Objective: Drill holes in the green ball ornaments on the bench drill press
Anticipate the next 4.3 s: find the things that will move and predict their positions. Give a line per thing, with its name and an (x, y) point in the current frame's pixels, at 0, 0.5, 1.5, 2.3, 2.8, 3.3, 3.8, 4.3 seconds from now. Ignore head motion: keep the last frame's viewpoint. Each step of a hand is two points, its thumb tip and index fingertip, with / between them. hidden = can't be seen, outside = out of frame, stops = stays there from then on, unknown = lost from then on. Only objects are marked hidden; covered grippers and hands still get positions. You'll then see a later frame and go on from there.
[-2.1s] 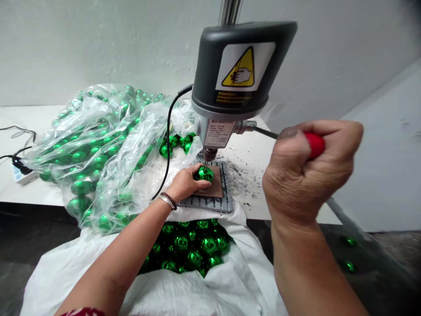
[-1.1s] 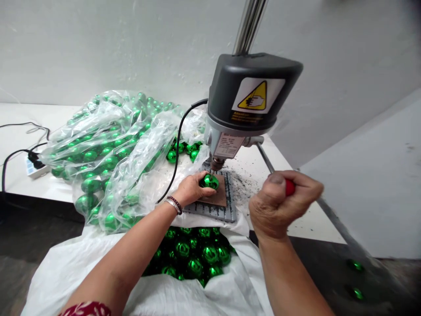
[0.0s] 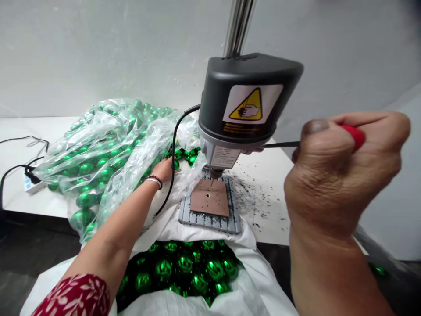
drill press lever with red knob: (352, 138) (347, 138) (352, 144) (336, 165) (327, 178) (313, 192) (346, 132) (344, 132)
green ball ornament: hidden (182, 186) (208, 192) (209, 191) (210, 192) (209, 192) (208, 195) (176, 272)
left hand: (177, 171)/(177, 159) (180, 183)/(184, 174) (213, 200)/(209, 180) (214, 202)/(211, 182) (213, 202)/(210, 181) (214, 202)/(211, 183) (212, 206)/(211, 188) (162, 231)/(171, 217)
right hand: (316, 125)/(311, 133) (318, 124)/(311, 133) (323, 128)/(334, 141) (307, 151)/(304, 155) (300, 167)/(305, 170) (290, 183)/(295, 184) (324, 124)/(318, 135) (321, 119)/(314, 133)

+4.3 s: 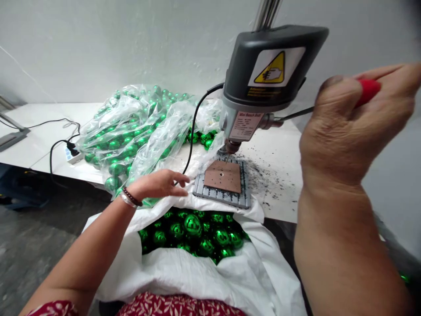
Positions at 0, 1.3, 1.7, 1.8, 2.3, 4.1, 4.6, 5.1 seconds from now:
drill press lever with red knob: (367, 90) (361, 105) (358, 107) (359, 107) (356, 108) (354, 113) stops
clear plastic bag of green ornaments: (141, 138) hidden (145, 125) (146, 130) hidden (148, 133) (146, 128) (147, 130)
right hand: (346, 80)/(338, 95) (329, 95)/(331, 99) (332, 93)/(330, 102) (334, 93)/(332, 102) (332, 95)/(337, 100) (321, 102)/(327, 108) (319, 106)/(327, 110) (322, 103)/(327, 107)

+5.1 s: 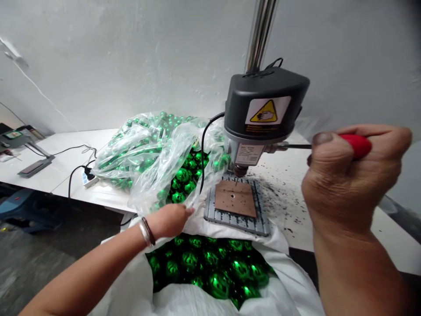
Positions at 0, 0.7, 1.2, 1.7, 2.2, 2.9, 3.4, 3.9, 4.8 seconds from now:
drill press lever with red knob: (356, 146) (356, 147) (351, 148) (356, 148) (359, 148) (358, 149) (357, 149) (357, 149) (355, 155)
green ball ornament: hidden (180, 194) (198, 181) (222, 186) (227, 187) (234, 191) stops
right hand: (319, 138)/(326, 139) (319, 140)/(326, 140) (322, 138)/(327, 139) (327, 135)/(335, 138) (334, 136)/(332, 139) (330, 140)/(337, 145) (329, 143)/(336, 147) (327, 140)/(339, 146) (334, 144)/(331, 151)

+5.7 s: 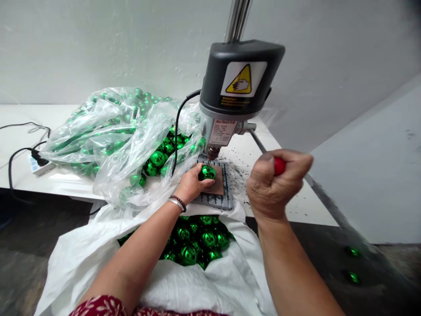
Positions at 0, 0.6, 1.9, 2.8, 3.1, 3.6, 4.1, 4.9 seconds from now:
drill press lever with red knob: (278, 166) (314, 106) (313, 114) (315, 113) (314, 115) (314, 115) (313, 116) (297, 146)
green ball ornament: (207, 173) (202, 183) hidden hidden hidden hidden hidden hidden
green ball ornament: hidden hidden (198, 170) (196, 173) (196, 170) (202, 170) (207, 172) (208, 173)
left hand: (213, 181)/(208, 168) (205, 197)/(207, 179) (197, 170)/(198, 161) (197, 183)/(199, 164) (202, 171)/(201, 168) (206, 175)/(202, 163) (212, 181)/(208, 164) (213, 182)/(211, 166)
right hand: (265, 158)/(267, 158) (290, 100)/(294, 105) (292, 102)/(296, 111) (299, 99)/(296, 111) (294, 101)/(298, 110) (293, 101)/(297, 110) (293, 103)/(295, 111) (281, 136)/(283, 142)

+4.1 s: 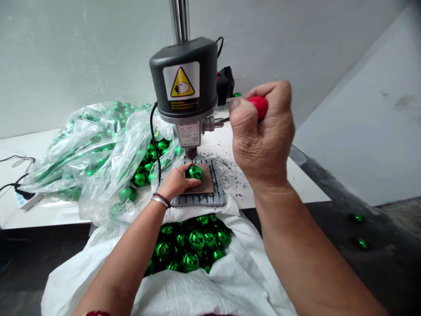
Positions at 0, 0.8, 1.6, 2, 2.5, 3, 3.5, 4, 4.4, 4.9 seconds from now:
drill press lever with red knob: (258, 107) (252, 138) (258, 113) (258, 93) (260, 98) (257, 99) (259, 98) (261, 99) (259, 100) (260, 102)
green ball ornament: (194, 173) (194, 174) (193, 175) (177, 240) hidden hidden hidden hidden hidden hidden
green ball ornament: hidden hidden hidden hidden (150, 175) (167, 176) (186, 174) (191, 175) (185, 172) (194, 174)
left hand: (199, 182)/(194, 165) (200, 183)/(197, 167) (199, 183)/(197, 171) (162, 185)/(165, 177) (154, 181)/(149, 168) (169, 182)/(169, 168) (190, 183)/(188, 166) (194, 181)/(193, 165) (191, 176)/(186, 165) (198, 183)/(195, 165)
right hand: (236, 99)/(243, 104) (236, 131)/(240, 136) (243, 102)/(242, 119) (242, 90)/(244, 99) (238, 93)/(243, 99) (238, 89)/(242, 99) (237, 90)/(244, 99) (240, 86)/(248, 100) (241, 87)/(246, 100) (240, 89)/(243, 101)

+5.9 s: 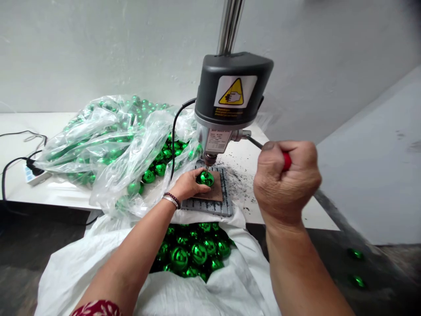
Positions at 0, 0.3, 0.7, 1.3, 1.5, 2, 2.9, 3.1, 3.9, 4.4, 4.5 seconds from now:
drill press lever with red knob: (285, 161) (277, 170) (285, 161) (297, 123) (297, 130) (303, 123) (303, 124) (304, 122) (301, 123) (297, 138) (293, 147)
green ball ornament: (205, 179) (206, 179) (206, 180) (175, 235) stops
green ball ornament: hidden hidden hidden hidden (159, 171) (160, 156) (191, 174) (194, 176) (206, 178) stops
left hand: (210, 190)/(208, 173) (209, 190)/(208, 173) (209, 190)/(208, 175) (169, 179)/(173, 174) (155, 170)/(163, 166) (165, 161)/(164, 150) (197, 177)/(195, 169) (201, 179)/(198, 170) (213, 187)/(209, 173) stops
right hand: (271, 145)/(267, 157) (264, 155)/(261, 163) (272, 145)/(266, 155) (281, 106)/(283, 122) (280, 108)/(282, 124) (287, 108)/(283, 125) (291, 104)/(282, 121) (294, 102)/(280, 120) (289, 104)/(282, 121) (281, 122)/(276, 132) (279, 131)/(275, 139)

